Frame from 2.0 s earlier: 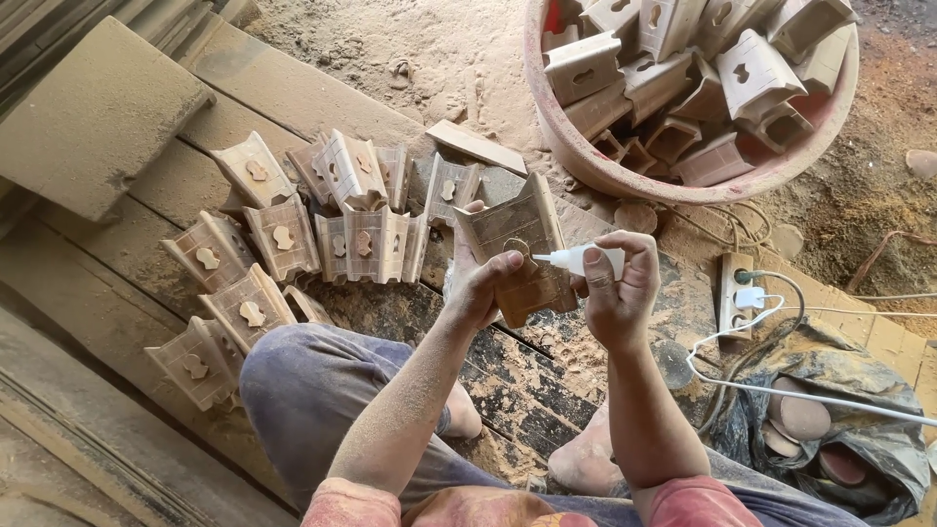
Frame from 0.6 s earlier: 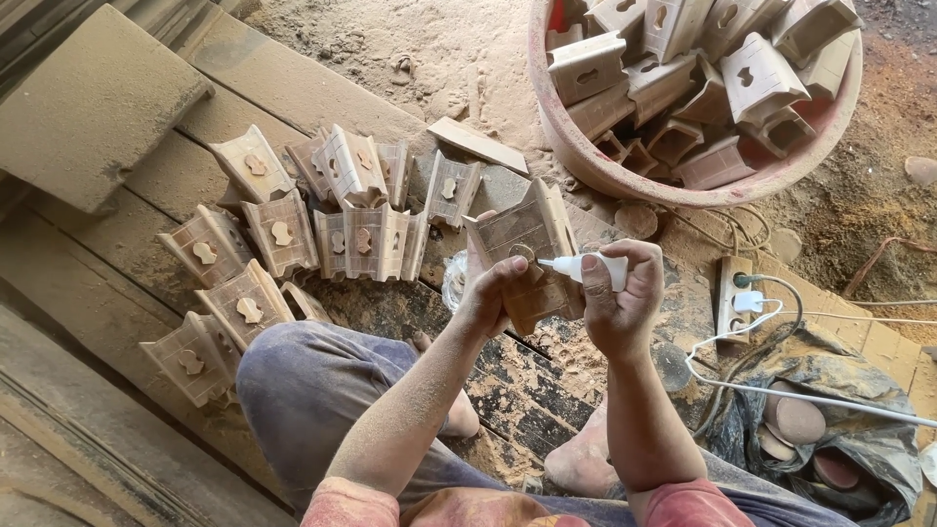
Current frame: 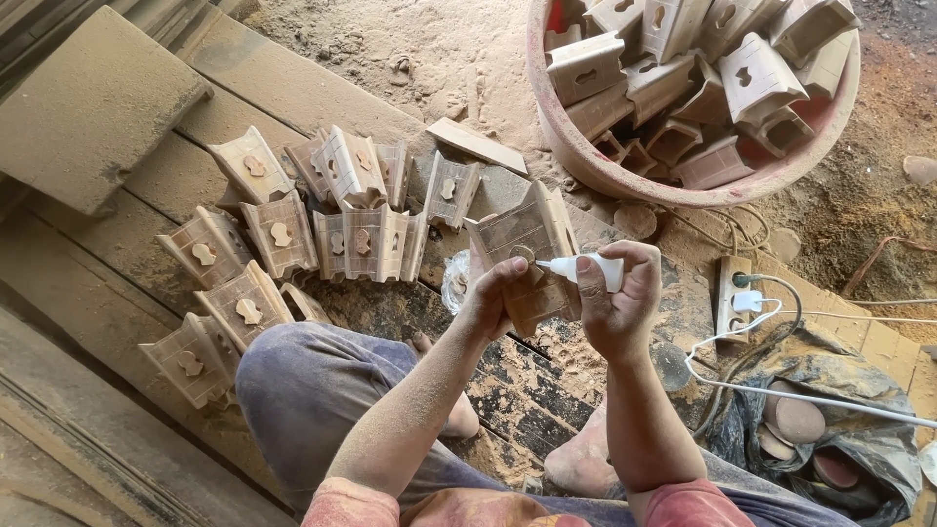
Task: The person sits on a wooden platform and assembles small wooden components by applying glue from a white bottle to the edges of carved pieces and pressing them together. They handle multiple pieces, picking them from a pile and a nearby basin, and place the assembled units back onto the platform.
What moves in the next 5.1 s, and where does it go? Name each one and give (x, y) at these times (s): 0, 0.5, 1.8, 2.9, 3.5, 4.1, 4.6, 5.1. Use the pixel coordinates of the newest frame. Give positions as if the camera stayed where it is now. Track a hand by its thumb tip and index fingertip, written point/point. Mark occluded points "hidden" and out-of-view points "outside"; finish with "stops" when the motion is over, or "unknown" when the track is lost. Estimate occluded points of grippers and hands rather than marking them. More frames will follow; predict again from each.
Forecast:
carved wooden holder: (526, 258) (526, 258) (526, 259) (527, 233) (522, 216) stops
white glue bottle: (589, 271) (588, 270) (586, 270) (603, 244) (561, 264) stops
left hand: (531, 268)/(504, 236) (528, 260)/(503, 228) (529, 264)/(504, 231) (499, 239)/(481, 226) (501, 235)/(467, 232) stops
right hand: (585, 254)/(606, 253) (584, 254)/(606, 253) (579, 255)/(604, 252) (587, 256)/(629, 244) (543, 261)/(568, 263) (543, 259)/(563, 262) (541, 261)/(557, 263) (547, 262)/(572, 263)

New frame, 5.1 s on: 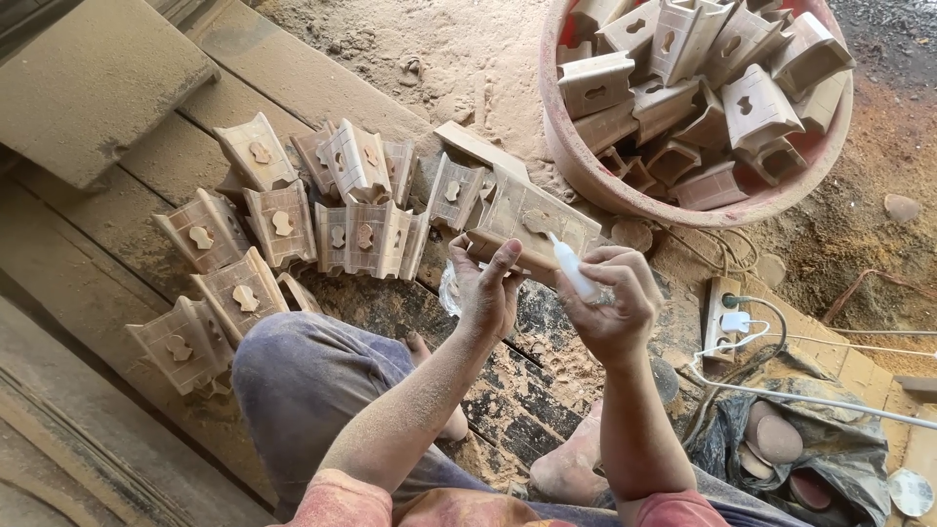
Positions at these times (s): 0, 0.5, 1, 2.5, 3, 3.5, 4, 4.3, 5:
carved wooden holder: (533, 227) (371, 194) (90, 303) (326, 201) stops
white glue bottle: (572, 271) (696, 235) (664, 254) (562, 280) stops
carved wooden holder: (594, 83) (594, 83) (594, 83) (594, 83) (594, 83) (594, 83) (623, 60) (650, 60) (426, 191)
left hand: (518, 238)/(479, 238) (311, 211)/(289, 200) (34, 309)/(55, 296) (314, 183)/(301, 157) (320, 187)/(306, 148) (348, 170)/(331, 137) (416, 190)/(409, 149) (570, 165)/(506, 89) (440, 212)/(417, 173)
right hand: (559, 267)/(583, 270) (699, 235)/(728, 232) (670, 233)/(670, 231) (554, 282)/(564, 274) (566, 300)/(580, 270) (660, 99)/(676, 73) (630, 65)/(641, 72) (657, 107)/(662, 121) (517, 307)/(516, 302)

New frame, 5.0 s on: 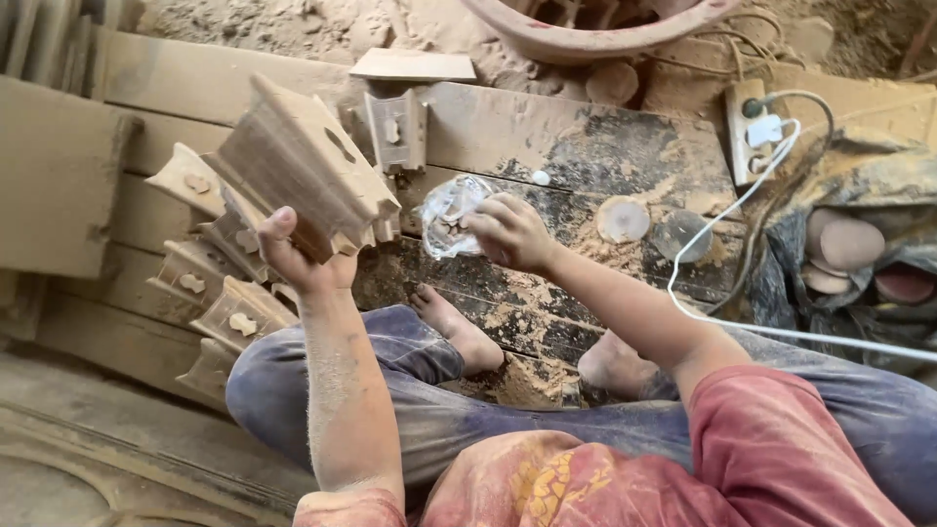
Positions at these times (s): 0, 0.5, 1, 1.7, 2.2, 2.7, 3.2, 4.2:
carved wooden holder: (305, 168) (349, 174) (367, 177) (373, 170) (415, 175) (434, 172) stops
small carved wooden inlay: hidden hidden hidden hidden (507, 135) (553, 214) (559, 217) (562, 209)
left hand: (294, 197)/(270, 160) (327, 210)/(328, 183) (357, 207)/(344, 181) (350, 181)/(333, 157) (406, 176)/(347, 145) (430, 173)/(370, 140) stops
right hand: (472, 236)/(466, 233) (457, 221)/(456, 215) (457, 222)/(468, 217) (461, 219)/(459, 198) (498, 145)/(513, 127) (545, 224)/(543, 209) (551, 224)/(556, 214) (564, 220)/(557, 207)

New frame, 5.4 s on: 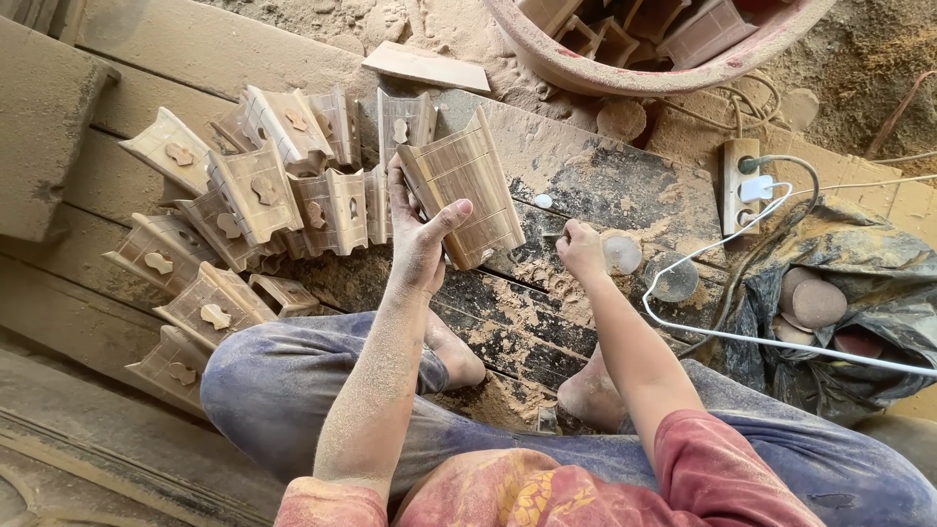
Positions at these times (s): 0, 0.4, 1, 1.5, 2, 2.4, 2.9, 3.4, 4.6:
white glue bottle: (543, 201) (543, 201) (543, 201) hidden hidden hidden hidden hidden (547, 178)
carved wooden holder: (461, 190) (460, 191) (456, 194) (466, 213) (473, 225) (475, 226) (479, 227) (480, 226) (443, 199)
small carved wooden inlay: (555, 236) (549, 236) (542, 175) (475, 216) (479, 231) (480, 236) (480, 238) (480, 240) (447, 203)
left hand: (471, 200)/(408, 150) (471, 197)/(407, 148) (444, 202)/(402, 153) (472, 224)/(411, 160) (474, 230)/(421, 158) (468, 231)/(430, 154) (487, 251)/(431, 154) (483, 247)/(428, 153) (447, 204)/(395, 158)
right hand: (564, 240)/(564, 238) (568, 246)/(557, 241) (542, 195)/(551, 190) (479, 242)/(488, 231) (487, 250)/(481, 207) (483, 253)/(480, 211) (513, 242)/(519, 197) (538, 222)/(544, 173) (531, 179)/(539, 170)

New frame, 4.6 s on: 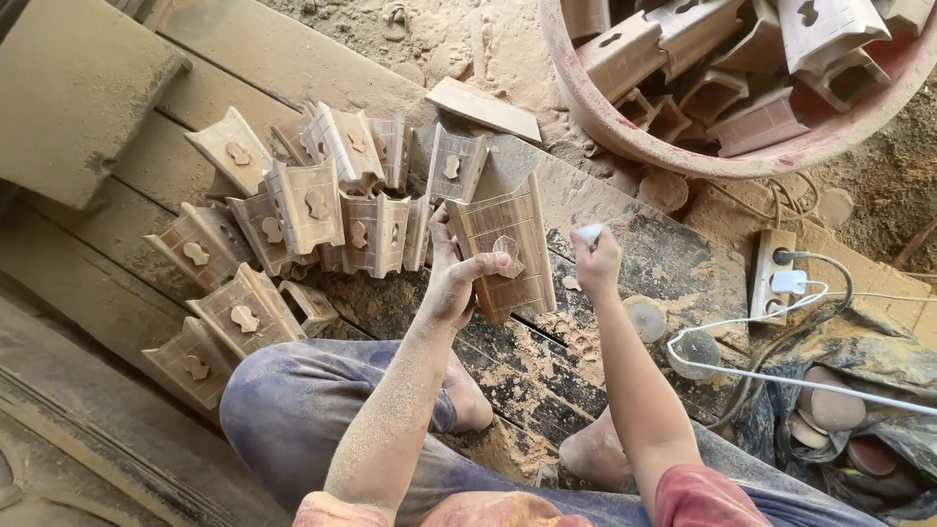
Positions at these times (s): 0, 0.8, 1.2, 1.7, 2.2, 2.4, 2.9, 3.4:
white glue bottle: (589, 236) (589, 267) (581, 273) (580, 278) (585, 282) (582, 283) (591, 279) (596, 280)
carved wooden holder: (504, 252) (514, 260) (519, 263) stops
small carved wooden inlay: (507, 256) (513, 266) (519, 269) (520, 271) stops
left hand: (508, 258)/(462, 203) (511, 269)/(482, 232) (518, 271)/(488, 231) (521, 273)/(490, 229) (522, 277)/(493, 232) (522, 274)/(491, 228) (523, 281)/(490, 229) (495, 265)/(484, 225)
right hand: (574, 235)/(583, 227) (588, 255)/(592, 248) (575, 254)/(587, 254) (568, 254)/(581, 257) (574, 257)/(586, 260) (569, 258)/(582, 261) (587, 254)/(596, 260) (597, 255)/(601, 259)

